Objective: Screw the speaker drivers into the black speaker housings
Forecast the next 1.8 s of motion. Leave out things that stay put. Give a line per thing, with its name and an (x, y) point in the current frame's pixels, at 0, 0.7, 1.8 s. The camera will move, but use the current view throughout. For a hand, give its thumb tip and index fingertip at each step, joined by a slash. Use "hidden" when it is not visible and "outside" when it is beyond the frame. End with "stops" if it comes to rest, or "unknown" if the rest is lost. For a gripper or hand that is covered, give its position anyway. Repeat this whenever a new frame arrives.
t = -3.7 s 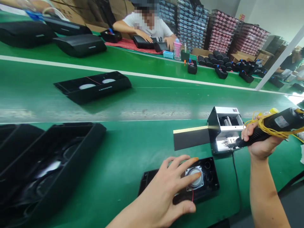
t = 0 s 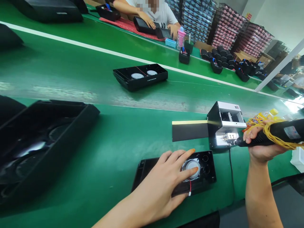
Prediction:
black electric screwdriver with yellow cord: (275, 134) (279, 137) (248, 165)
left hand: (186, 190)/(198, 172) (183, 191)/(197, 171) (181, 199)/(193, 169)
right hand: (300, 149)/(260, 129) outside/(264, 128) (279, 168)/(272, 159)

